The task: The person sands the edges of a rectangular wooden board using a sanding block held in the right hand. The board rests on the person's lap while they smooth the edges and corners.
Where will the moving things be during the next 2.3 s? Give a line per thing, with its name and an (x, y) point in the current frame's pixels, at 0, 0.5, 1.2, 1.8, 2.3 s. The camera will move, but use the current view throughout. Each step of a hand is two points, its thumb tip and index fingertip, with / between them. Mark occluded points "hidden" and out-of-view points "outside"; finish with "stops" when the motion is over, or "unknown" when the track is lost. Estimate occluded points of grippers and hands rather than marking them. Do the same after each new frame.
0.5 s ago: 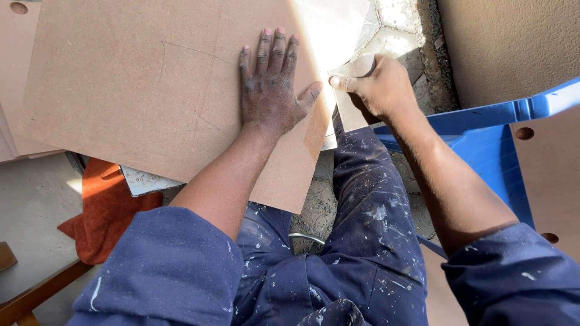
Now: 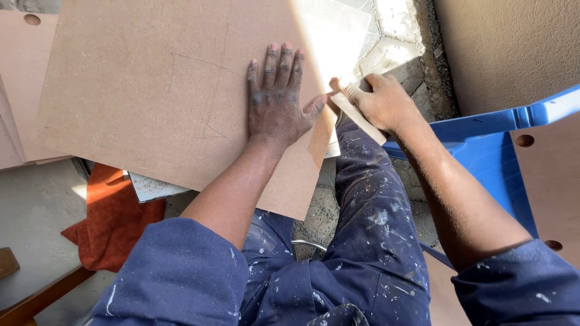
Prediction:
folded sandpaper sanding block: (357, 115) (342, 136) (339, 172) (334, 174) (350, 108)
right hand: (342, 84)/(368, 101) (324, 116)/(365, 110) (338, 168)/(352, 165) (327, 165)/(334, 168) (337, 113)/(352, 115)

